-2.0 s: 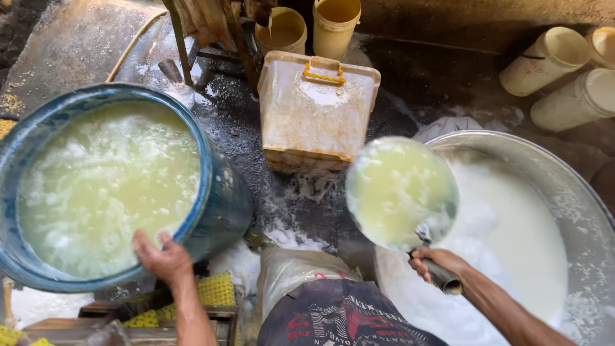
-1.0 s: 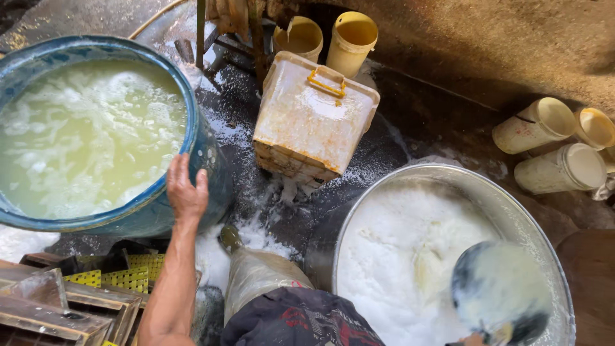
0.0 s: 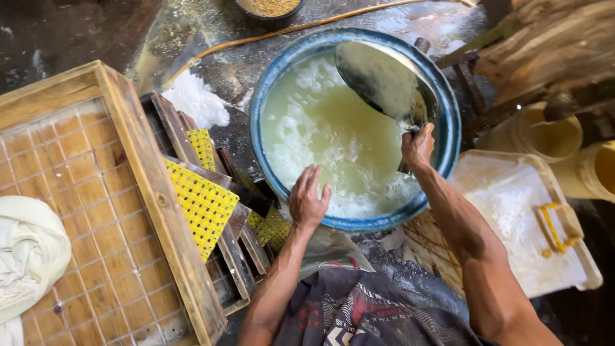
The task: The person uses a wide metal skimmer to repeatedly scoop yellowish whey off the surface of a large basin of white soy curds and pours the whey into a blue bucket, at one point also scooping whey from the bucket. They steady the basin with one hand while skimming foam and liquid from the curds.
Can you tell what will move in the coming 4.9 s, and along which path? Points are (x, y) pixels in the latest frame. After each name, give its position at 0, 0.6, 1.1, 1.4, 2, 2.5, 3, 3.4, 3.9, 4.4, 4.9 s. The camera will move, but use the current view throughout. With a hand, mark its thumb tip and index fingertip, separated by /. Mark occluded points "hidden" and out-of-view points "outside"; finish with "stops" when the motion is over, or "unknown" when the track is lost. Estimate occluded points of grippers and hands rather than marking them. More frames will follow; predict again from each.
wide round metal scoop with short handle: (386, 85) (347, 125) (441, 209) (495, 336) outside outside outside outside outside outside outside
left hand: (329, 185)/(317, 165) (324, 183)/(306, 164) (317, 182)/(302, 165) (310, 180)/(295, 162) outside/(445, 336) outside outside outside outside outside outside
right hand: (406, 128)/(418, 126) (357, 176)/(358, 179) (435, 282)/(436, 291) outside outside outside outside outside outside outside outside

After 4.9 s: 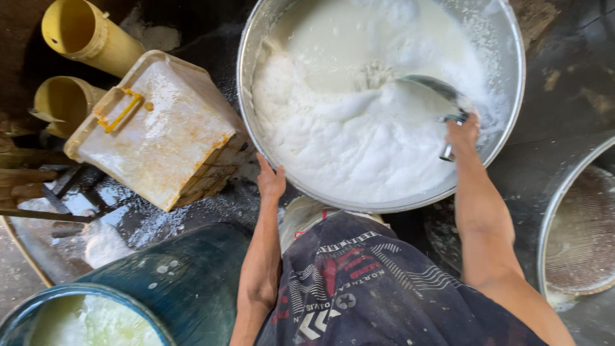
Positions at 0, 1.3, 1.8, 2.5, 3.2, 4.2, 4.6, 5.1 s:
wide round metal scoop with short handle: (432, 94) (320, 18) (363, 69) (429, 117) (375, 31) (392, 85) (434, 116) (390, 78)
right hand: (448, 114)/(465, 106) (343, 31)/(355, 17) (377, 78)/(386, 64) (439, 144)/(449, 137) (370, 47)/(373, 48) (406, 100)/(417, 85) (441, 146)/(451, 137) (392, 110)/(392, 113)

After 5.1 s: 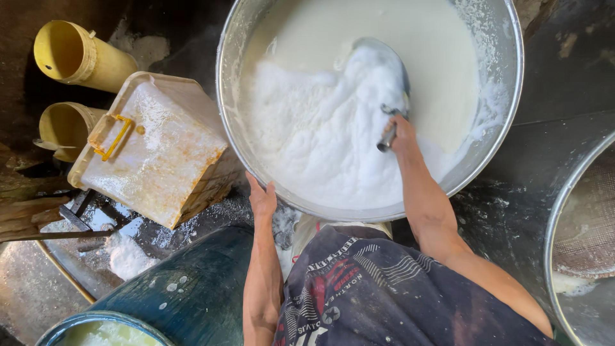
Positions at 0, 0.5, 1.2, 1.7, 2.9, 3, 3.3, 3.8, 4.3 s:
wide round metal scoop with short handle: (382, 77) (311, 11) (359, 76) (420, 110) (291, 47) (291, 56) (310, 86) (367, 108) (281, 55)
left hand: (272, 181)/(242, 166) (271, 180)/(240, 167) (272, 178)/(241, 164) (274, 178)/(243, 164) (273, 179)/(243, 167) (274, 177)/(244, 166) (279, 173)/(252, 165) (150, 251)/(131, 255) outside
right hand: (387, 109)/(388, 113) (332, 35)/(338, 27) (372, 82)/(380, 61) (430, 136)/(444, 122) (313, 57)/(321, 45) (313, 62)/(319, 49) (325, 91)/(328, 77) (376, 116)/(382, 106) (309, 75)/(311, 56)

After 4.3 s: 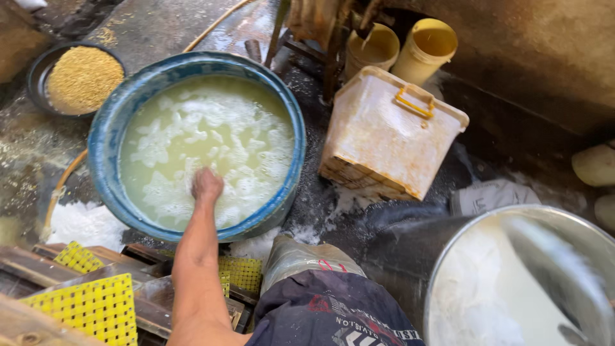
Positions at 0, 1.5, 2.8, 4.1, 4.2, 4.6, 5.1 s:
wide round metal scoop with short handle: (557, 274) (202, 135) (514, 326) (397, 97) (311, 94) (215, 106) (216, 149)
left hand: (222, 174)/(209, 167) (199, 198)/(175, 195) (376, 236)/(375, 218) (214, 200)/(195, 193) (215, 198)/(197, 195) (215, 198)/(199, 196) (210, 203)/(192, 199)
right hand: (549, 304)/(564, 303) (243, 166)/(246, 167) outside (381, 173)/(380, 179) (333, 159)/(336, 165) (254, 129)/(258, 130) (250, 178)/(250, 178)

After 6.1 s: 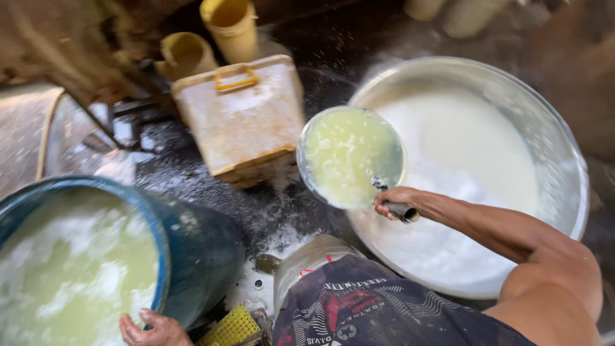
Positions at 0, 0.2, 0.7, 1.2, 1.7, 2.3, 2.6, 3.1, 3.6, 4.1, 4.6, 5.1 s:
wide round metal scoop with short handle: (352, 160) (398, 158) (467, 157) (516, 214) (511, 192) (444, 107) (419, 117) (452, 171) (488, 228) (469, 168) (429, 103) (439, 154)
left hand: (140, 309)/(123, 315) (195, 272)/(178, 270) (299, 211)/(287, 197) (334, 200)/(313, 178) (335, 204)/(315, 181) (332, 203)/(313, 182) (333, 201)/(314, 179) (340, 198)/(321, 173) stops
right hand: (376, 203)/(378, 206) (404, 204)/(407, 205) (444, 190)/(446, 192) (495, 244)/(500, 244) (500, 216)/(501, 219) (450, 128)/(456, 125) (430, 131)/(449, 114) (461, 186)/(484, 168) (489, 255)/(504, 254) (461, 193)/(459, 196) (441, 122)/(447, 116) (445, 166)/(468, 149)

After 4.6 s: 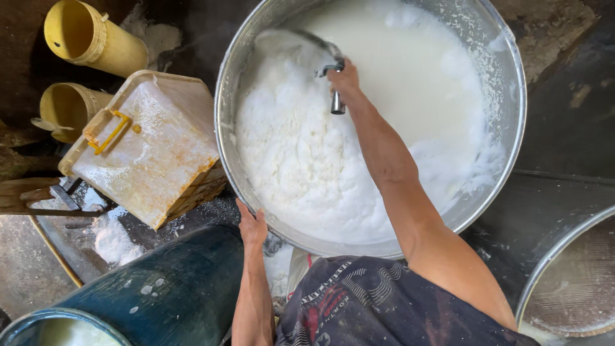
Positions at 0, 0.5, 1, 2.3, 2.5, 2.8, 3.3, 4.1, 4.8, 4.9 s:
wide round metal scoop with short handle: (302, 50) (345, 101) (416, 139) (301, 65) (315, 89) (348, 106) (413, 142) (360, 81) (307, 96) (313, 100)
right hand: (325, 68)/(331, 51) (357, 112)/(374, 78) (430, 156)/(461, 135) (323, 79)/(334, 53) (331, 97)/(342, 63) (361, 118)/(376, 85) (424, 163)/(451, 144) (367, 113)/(371, 117) (324, 97)/(333, 74) (329, 103)/(338, 80)

